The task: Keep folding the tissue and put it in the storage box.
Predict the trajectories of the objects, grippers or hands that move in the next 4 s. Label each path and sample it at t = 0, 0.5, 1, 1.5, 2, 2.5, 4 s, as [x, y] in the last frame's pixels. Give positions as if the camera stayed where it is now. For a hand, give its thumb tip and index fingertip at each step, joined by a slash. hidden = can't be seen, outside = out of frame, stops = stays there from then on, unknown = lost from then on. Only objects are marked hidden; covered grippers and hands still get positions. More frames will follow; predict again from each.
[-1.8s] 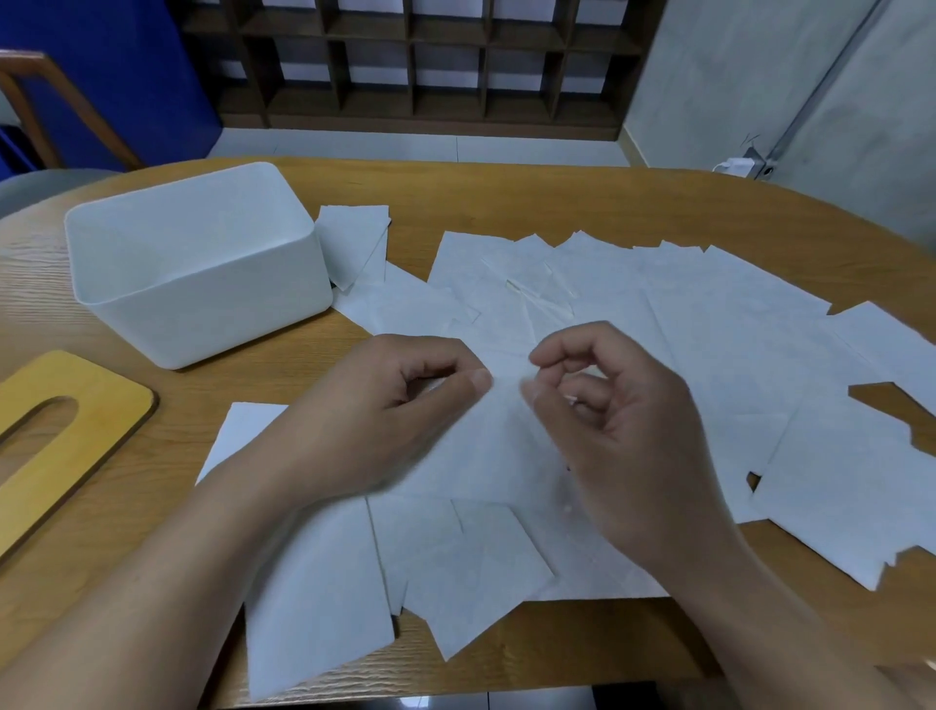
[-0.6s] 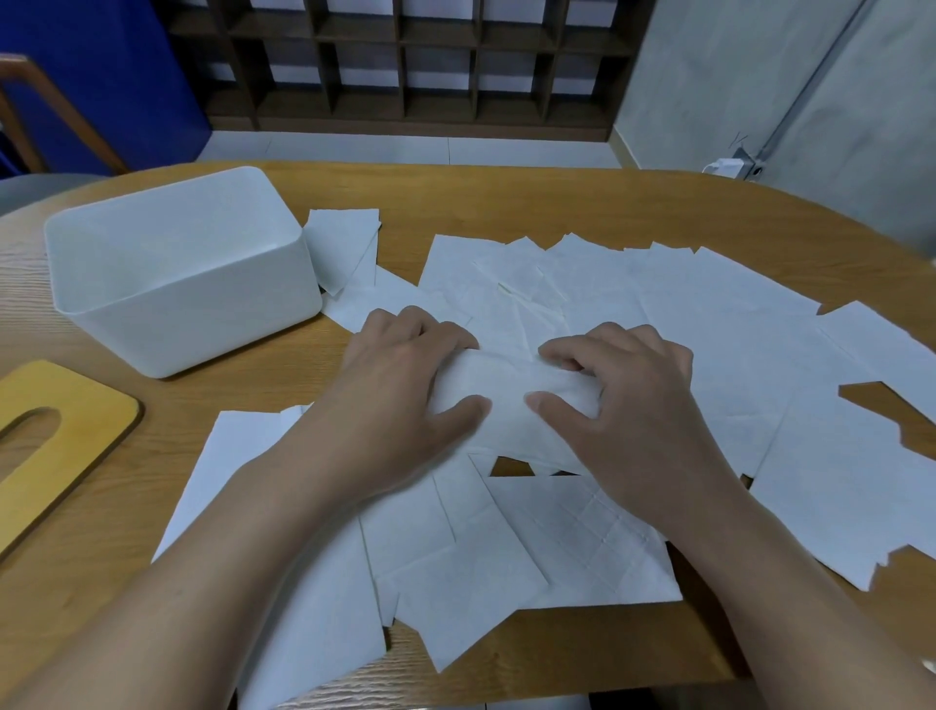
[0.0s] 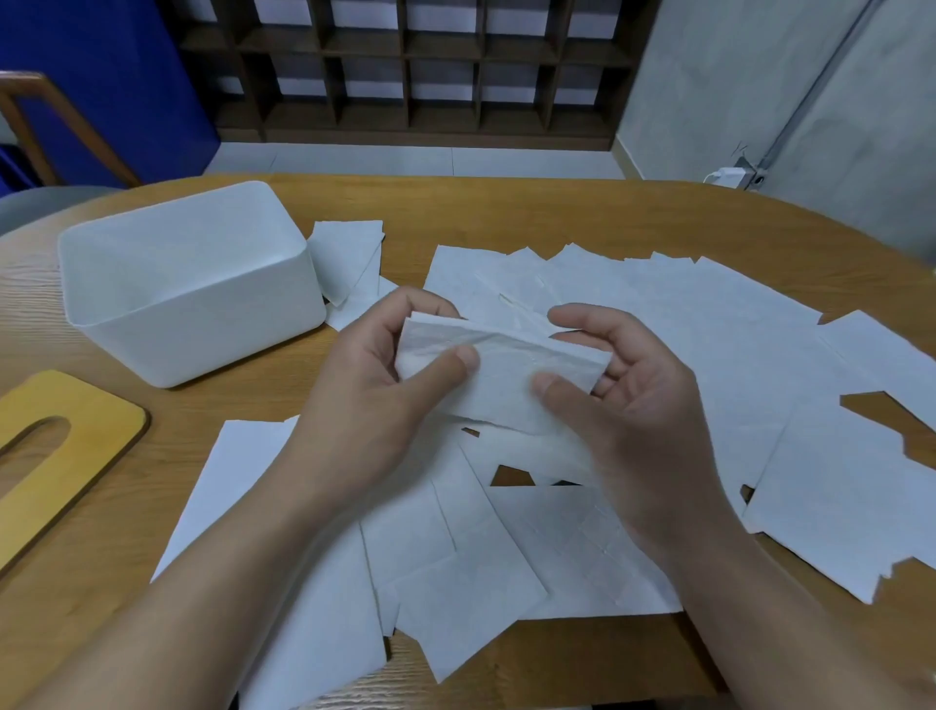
folded white tissue stack: [502, 375] [489, 379] [492, 376] [488, 383] [498, 369] [465, 359] [189, 284]
left hand: [466, 355]/[456, 345] [454, 378]/[443, 306] [448, 376]/[436, 302] [439, 391]/[437, 317] [440, 354]/[421, 295] [401, 362]/[401, 344] [68, 274]/[116, 260]
right hand: [544, 379]/[560, 321] [506, 391]/[535, 317] [515, 387]/[540, 329] [506, 395]/[526, 352] [549, 370]/[538, 370] [530, 372]/[562, 349] [229, 234]/[234, 251]

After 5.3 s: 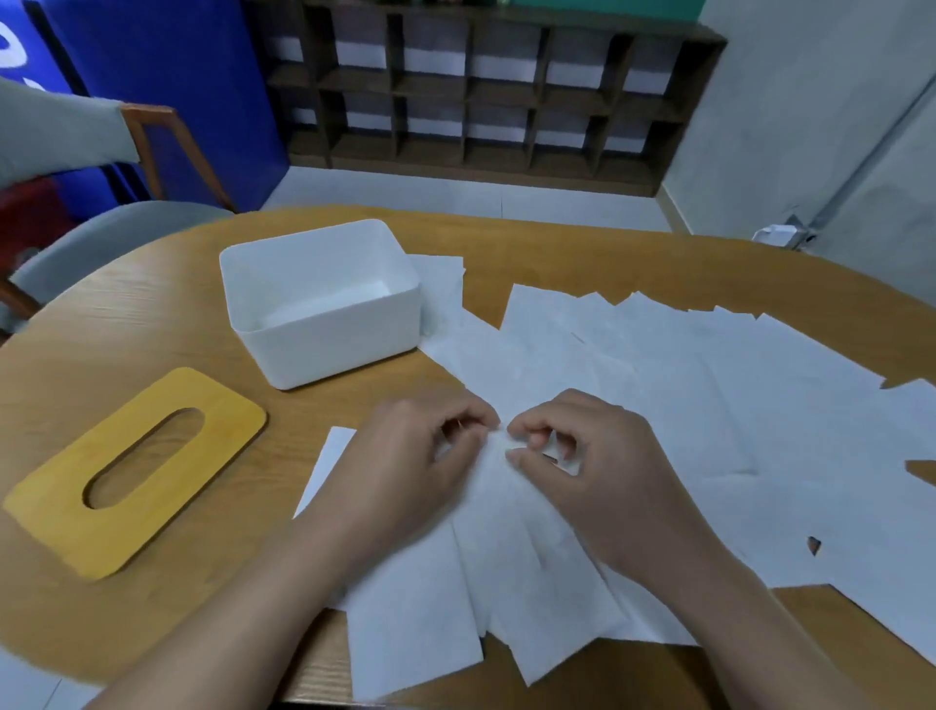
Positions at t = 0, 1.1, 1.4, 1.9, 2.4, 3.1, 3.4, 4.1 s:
folded white tissue stack: [497, 505] [502, 446] [573, 427] [583, 428] [550, 421] [569, 441] [570, 440] [594, 428]
left hand: [474, 433]/[494, 434] [458, 359]/[482, 354] [504, 400]/[504, 356] [519, 394]/[519, 356] [497, 390]/[496, 354] [537, 428]/[538, 430] [520, 398]/[520, 401] [490, 415]/[513, 406]
right hand: [519, 455]/[515, 446] [534, 452]/[547, 460] [613, 408]/[614, 377] [627, 398]/[629, 363] [560, 462]/[568, 448] [591, 437]/[594, 437] [613, 417]/[614, 395] [637, 411]/[640, 391]

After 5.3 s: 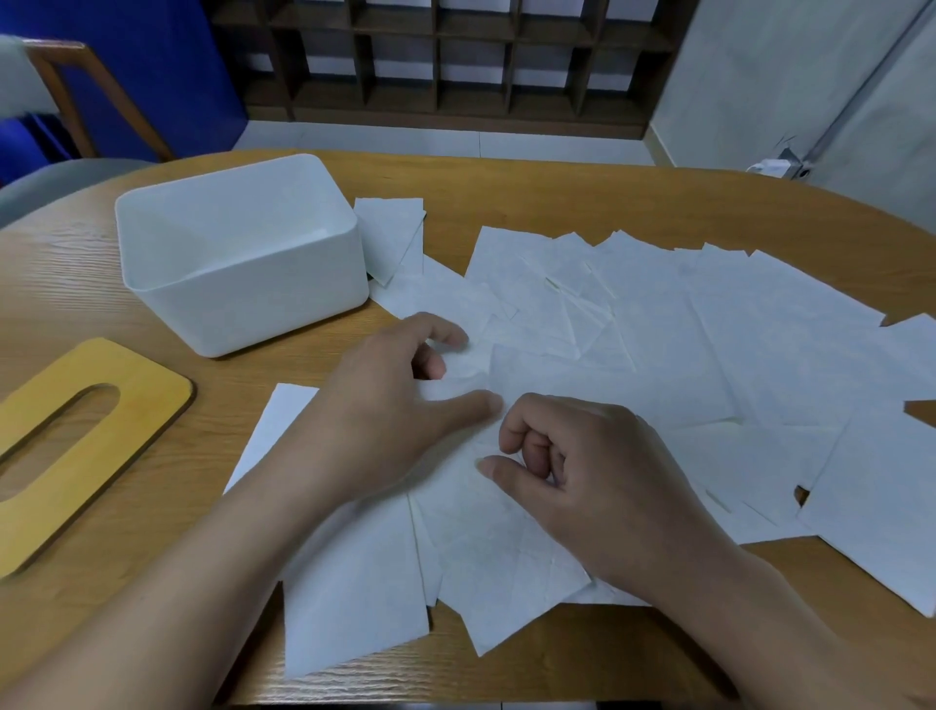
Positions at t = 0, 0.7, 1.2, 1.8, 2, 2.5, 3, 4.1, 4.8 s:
folded white tissue stack: [563, 381] [563, 381] hidden hidden hidden hidden hidden hidden [569, 408]
white tissue: [468, 432] [402, 384] [547, 383] [588, 404] [584, 398] [584, 398] [584, 398] hidden hidden
white tissue: [497, 564] [497, 564] [497, 564] [497, 564] [497, 564] [497, 564] [502, 552] [563, 409] hidden
left hand: [497, 398]/[471, 347] [376, 308]/[389, 308] [469, 320]/[456, 308] [496, 365]/[505, 344] [498, 369]/[505, 326] [508, 434]/[534, 444] [490, 448]/[540, 471] [519, 378]/[514, 350] [541, 394]/[527, 353]
right hand: [484, 462]/[517, 459] [484, 458]/[517, 465] [586, 363]/[589, 352] [616, 374]/[629, 363] [614, 374]/[633, 350] [490, 486]/[550, 501] [521, 497]/[550, 511] [618, 376]/[615, 355] [594, 385]/[603, 367]

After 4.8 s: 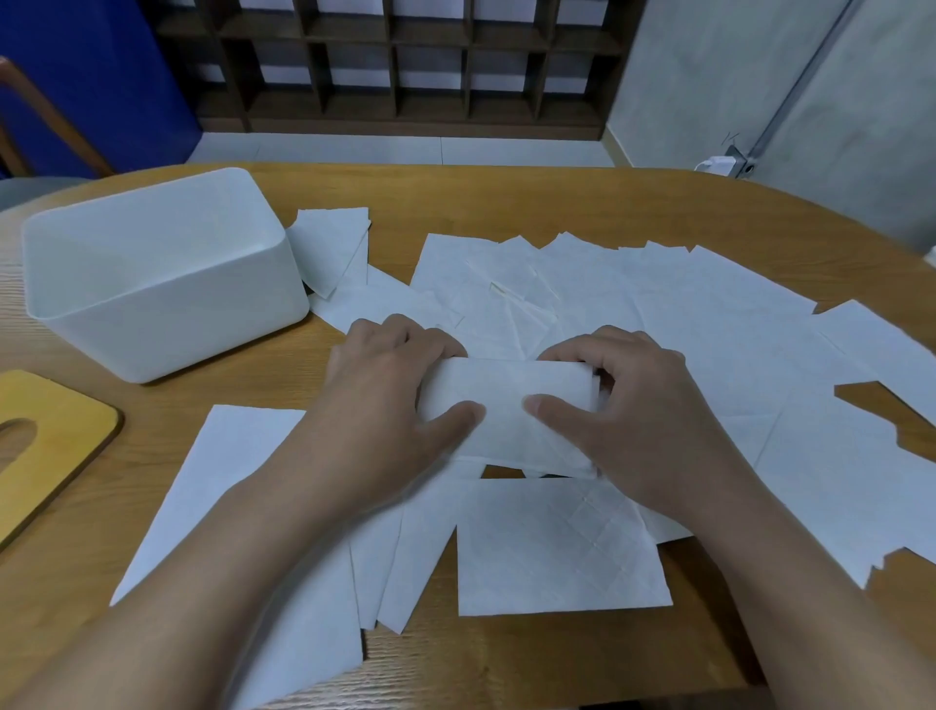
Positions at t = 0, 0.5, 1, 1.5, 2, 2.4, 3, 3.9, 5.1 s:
folded white tissue stack: [509, 414] [506, 362] [475, 368] [475, 368] [470, 369] [469, 369] [466, 346] [176, 204] [166, 259]
left hand: [481, 401]/[467, 361] [455, 356]/[448, 350] [441, 368]/[422, 308] [440, 362]/[422, 301] [432, 380]/[415, 303] [418, 372]/[411, 306] [399, 327]/[371, 282] [80, 242]/[88, 202] [42, 250]/[88, 259]
right hand: [533, 389]/[543, 371] [549, 341]/[561, 329] [498, 375]/[522, 315] [508, 372]/[528, 308] [491, 370]/[516, 334] [493, 375]/[522, 339] [533, 350]/[567, 297] [283, 195]/[281, 150] [235, 197]/[241, 226]

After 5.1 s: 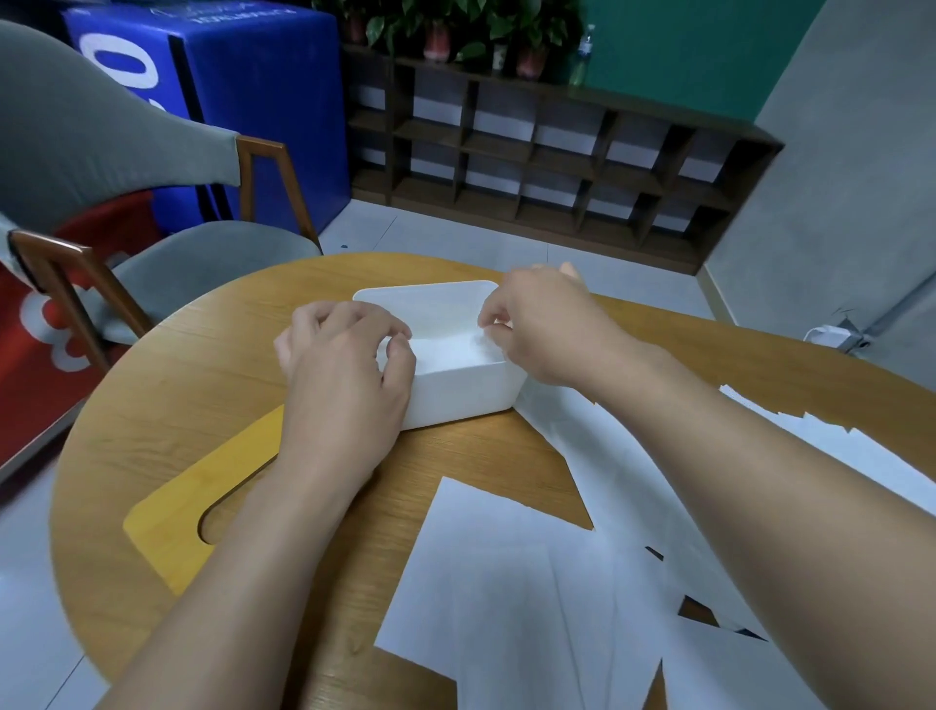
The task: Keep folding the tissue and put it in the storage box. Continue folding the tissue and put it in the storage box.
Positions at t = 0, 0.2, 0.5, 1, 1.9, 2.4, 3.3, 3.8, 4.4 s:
white tissue: [636, 622] [636, 622] [636, 622] [636, 622] [641, 567] [690, 518] [732, 506] [737, 552] [712, 653]
left hand: [389, 334]/[408, 344] [425, 333]/[428, 331] [536, 431]/[550, 422] [618, 543]/[595, 513] [638, 469]/[618, 474] [624, 471]/[624, 482] [622, 442]/[650, 446] [625, 466]/[677, 482] [630, 527]/[668, 504]
right hand: [502, 314]/[494, 333] [504, 295]/[494, 295] [567, 426]/[565, 429] [654, 553]/[657, 557] [683, 564]/[666, 506] [752, 514]/[732, 521] [813, 521]/[798, 478] [828, 508]/[798, 491] [713, 618]/[717, 594]

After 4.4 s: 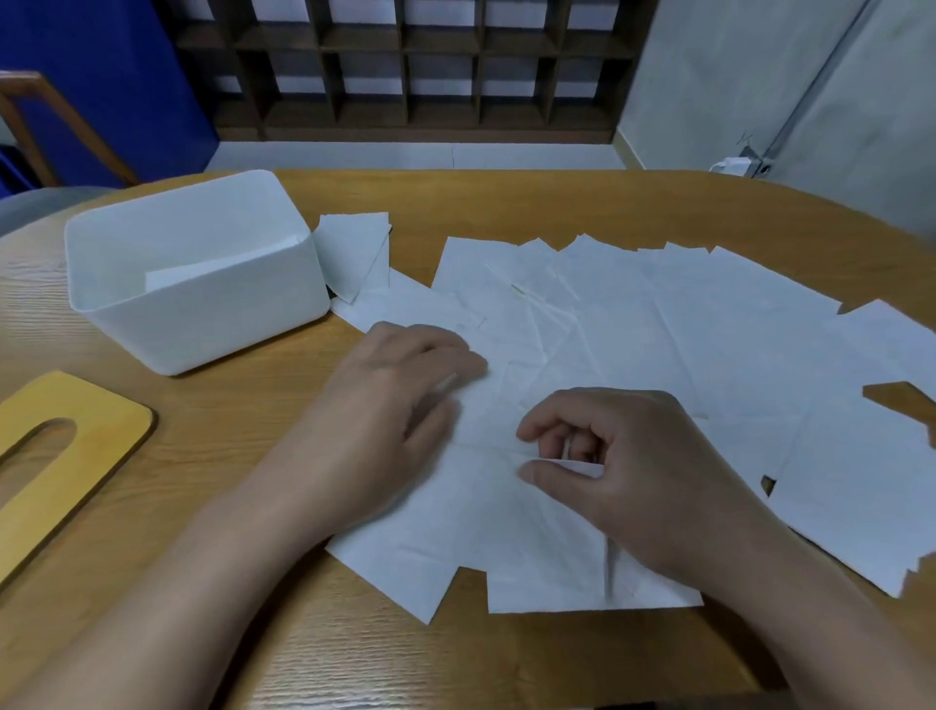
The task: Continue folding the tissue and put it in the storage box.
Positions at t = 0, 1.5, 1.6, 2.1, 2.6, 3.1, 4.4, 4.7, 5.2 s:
white tissue: [524, 505] [499, 447] [500, 473] [519, 497] [519, 497] [519, 497] [519, 497] [519, 497] hidden
white tissue: hidden hidden hidden hidden [525, 380] [536, 359] [516, 327] [514, 330] [498, 476]
left hand: [446, 404]/[482, 369] [461, 393]/[461, 395] [465, 418]/[459, 420] [465, 415]/[461, 406] [517, 381]/[523, 355] [503, 348]/[509, 355] [481, 333]/[473, 345] [461, 317]/[471, 284] [454, 473]/[460, 415]
right hand: [525, 471]/[527, 447] [545, 400]/[539, 395] [538, 424]/[534, 405] [540, 431]/[546, 409] [552, 402]/[555, 376] [560, 395]/[560, 373] [541, 401]/[551, 371] [574, 350]/[630, 264] [544, 434]/[546, 386]

